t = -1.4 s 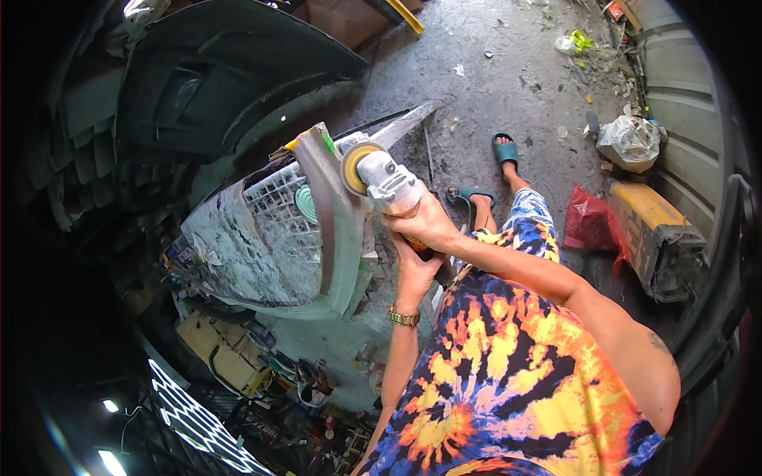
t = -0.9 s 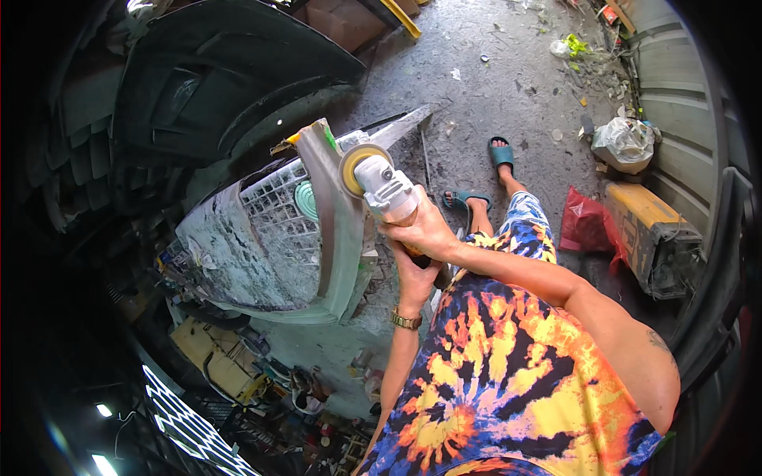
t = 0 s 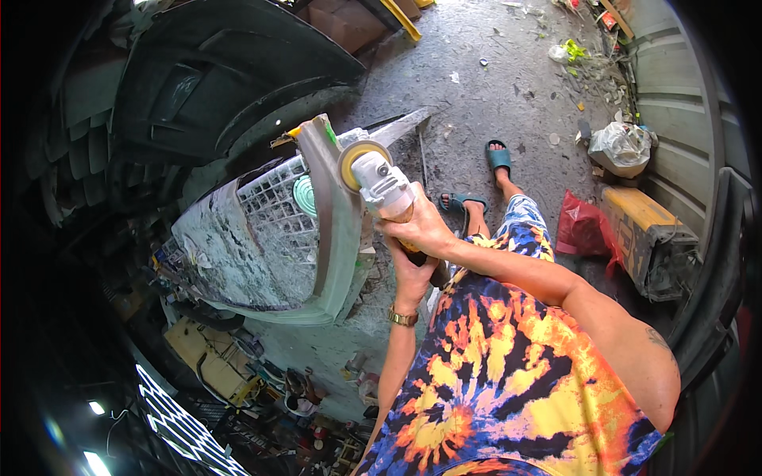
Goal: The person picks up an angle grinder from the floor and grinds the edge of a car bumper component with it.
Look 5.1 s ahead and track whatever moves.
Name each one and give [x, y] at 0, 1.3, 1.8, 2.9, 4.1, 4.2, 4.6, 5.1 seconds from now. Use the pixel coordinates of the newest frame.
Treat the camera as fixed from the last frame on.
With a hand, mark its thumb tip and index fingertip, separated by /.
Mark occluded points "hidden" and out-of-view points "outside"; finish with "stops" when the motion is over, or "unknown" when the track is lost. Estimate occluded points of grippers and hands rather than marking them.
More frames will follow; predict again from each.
angle grinder with yellow disc: [385, 187] [386, 186] [384, 184] [395, 190] [394, 188] [406, 178] [414, 167] [416, 165]
left hand: [443, 252]/[394, 219] [445, 251]/[394, 219] [443, 248]/[395, 216] [444, 258]/[397, 224] [436, 256]/[402, 223] [412, 252]/[385, 218] [343, 203]/[292, 190] [303, 163]/[234, 155]
right hand: [381, 227]/[398, 195] [382, 225]/[403, 193] [381, 222]/[399, 191] [389, 230]/[406, 197] [389, 226]/[406, 194] [398, 215]/[413, 184] [403, 202]/[418, 169] [405, 200]/[420, 170]

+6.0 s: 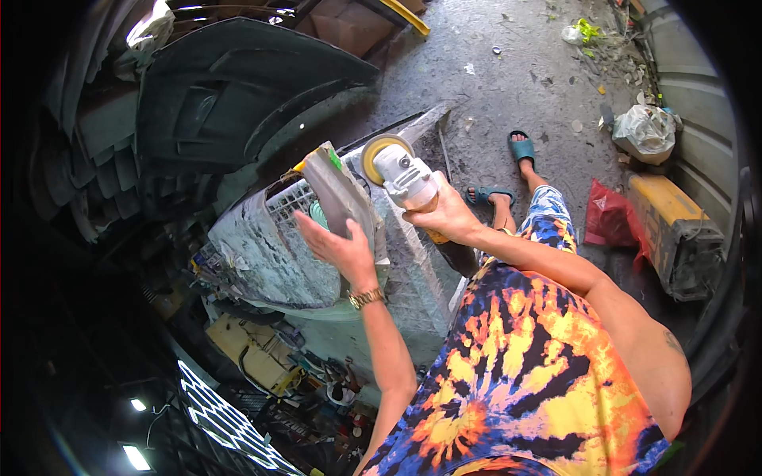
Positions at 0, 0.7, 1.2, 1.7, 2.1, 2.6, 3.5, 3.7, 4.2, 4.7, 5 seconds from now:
angle grinder with yellow disc: [407, 181] [392, 188] [394, 187] [392, 187] [391, 188] [392, 190] [397, 177] [387, 180] [379, 184] stops
left hand: [354, 218]/[300, 212] [430, 241]/[396, 215] [430, 237]/[400, 213] [430, 238]/[398, 214] [430, 239]/[399, 215] [430, 242]/[400, 216] [312, 177]/[261, 186] [323, 213]/[309, 209] [402, 231]/[390, 212] stops
right hand: [406, 217]/[420, 186] [393, 226]/[410, 193] [395, 224]/[411, 189] [395, 225]/[412, 189] [395, 227]/[412, 190] [395, 229]/[414, 193] [397, 217]/[416, 184] [390, 219]/[410, 184] [383, 224]/[399, 188] stops

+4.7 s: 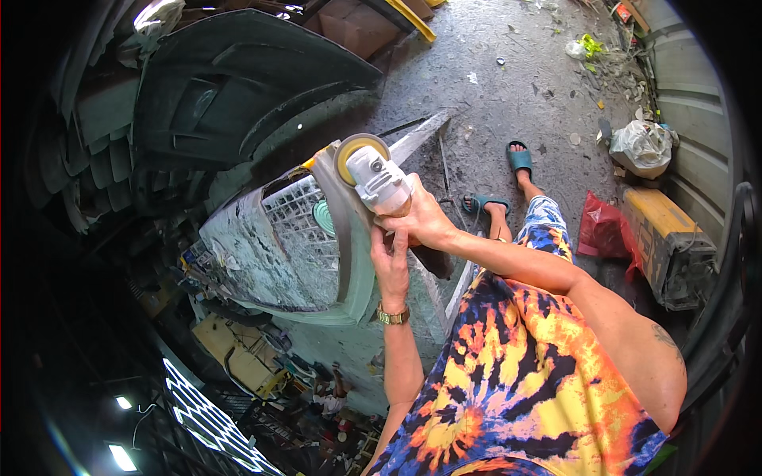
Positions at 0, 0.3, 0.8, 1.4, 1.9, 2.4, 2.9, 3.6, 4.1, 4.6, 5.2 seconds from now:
left hand: [401, 229]/[392, 213] [401, 231]/[392, 214] [403, 231]/[394, 215] [408, 236]/[398, 220] [410, 239]/[399, 222] [413, 243]/[401, 225] [405, 243]/[392, 228] [294, 161]/[235, 162] [387, 229]/[373, 213] [400, 233]/[382, 214] [403, 234]/[385, 214]
right hand: [381, 221]/[398, 188] [380, 222]/[398, 188] [383, 224]/[402, 188] [386, 227]/[406, 192] [388, 228]/[406, 193] [390, 231]/[408, 197] [390, 229]/[409, 195] [393, 218]/[414, 187] [371, 218]/[387, 180] stops

